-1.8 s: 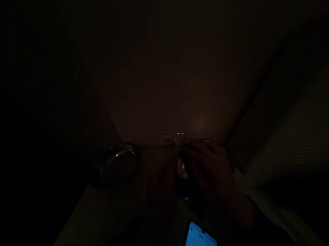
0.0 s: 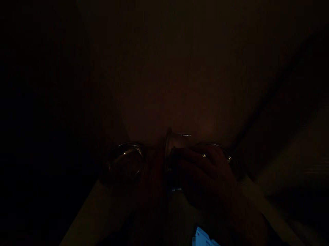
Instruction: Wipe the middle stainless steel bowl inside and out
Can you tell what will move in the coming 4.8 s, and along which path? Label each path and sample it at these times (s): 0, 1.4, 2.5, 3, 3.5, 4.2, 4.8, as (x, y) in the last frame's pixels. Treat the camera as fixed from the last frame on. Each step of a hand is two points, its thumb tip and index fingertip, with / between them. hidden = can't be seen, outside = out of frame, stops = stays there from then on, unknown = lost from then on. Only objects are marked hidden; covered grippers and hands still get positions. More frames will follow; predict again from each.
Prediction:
dark wiping cloth: (183, 174) (192, 192) (176, 172) (190, 184) (185, 179) (175, 172) (193, 187)
right hand: (181, 169)/(176, 161) (192, 160)/(185, 147) (183, 172)/(174, 164) (187, 165)/(179, 153) (182, 167)/(175, 155) (181, 173)/(172, 163) (188, 164)/(181, 149)

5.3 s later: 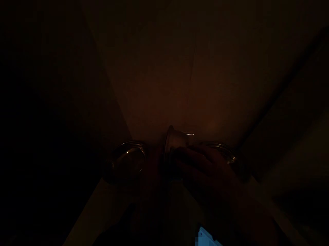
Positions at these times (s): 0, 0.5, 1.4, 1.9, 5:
stainless steel bowl: (175, 151) (178, 151) (184, 150) (184, 167) (178, 156)
dark wiping cloth: (178, 164) (172, 171) (174, 170) (197, 192) (176, 172)
right hand: (186, 169)/(175, 161) (176, 173)/(167, 166) (179, 172)/(170, 162) (195, 154)/(189, 142) (181, 173)/(170, 164)

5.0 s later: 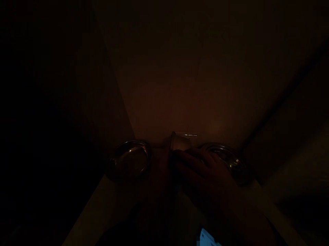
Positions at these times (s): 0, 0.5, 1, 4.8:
stainless steel bowl: (181, 156) (184, 162) (183, 152) (182, 149)
dark wiping cloth: (179, 172) (194, 181) (176, 171) (177, 169)
right hand: (184, 173)/(173, 164) (192, 164)/(181, 152) (181, 174)/(173, 163) (181, 176)/(174, 169)

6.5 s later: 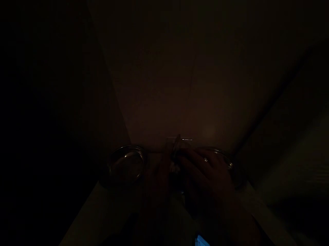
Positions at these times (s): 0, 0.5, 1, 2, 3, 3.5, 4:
stainless steel bowl: (179, 164) (184, 169) (180, 171) (183, 170) (185, 171) (188, 174) (185, 155)
dark wiping cloth: (189, 183) (198, 195) (201, 194) (201, 192) (200, 194) (202, 195) (177, 176)
left hand: (167, 158)/(172, 156) (172, 160)/(174, 154) (166, 152)/(169, 145) (170, 160)/(173, 162) (178, 160)/(176, 154) (177, 161)/(178, 157) (175, 157)/(172, 150)
right hand: (186, 170)/(177, 159) (197, 159)/(189, 148) (199, 159)/(191, 147) (199, 162)/(187, 153) (191, 164)/(183, 152) (195, 159)/(187, 148) (178, 184)/(171, 175)

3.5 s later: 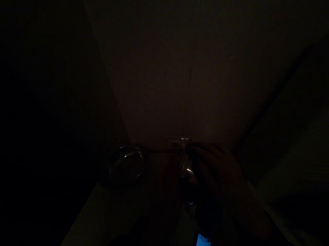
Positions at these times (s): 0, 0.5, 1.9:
stainless steel bowl: (189, 174) (186, 155) (181, 159)
dark wiping cloth: (205, 195) (179, 177) (178, 178)
left hand: (179, 162)/(179, 157) (176, 157)/(173, 150) (165, 154)/(171, 162)
right hand: (197, 159)/(188, 148) (180, 185)/(173, 176) (182, 179)/(175, 169)

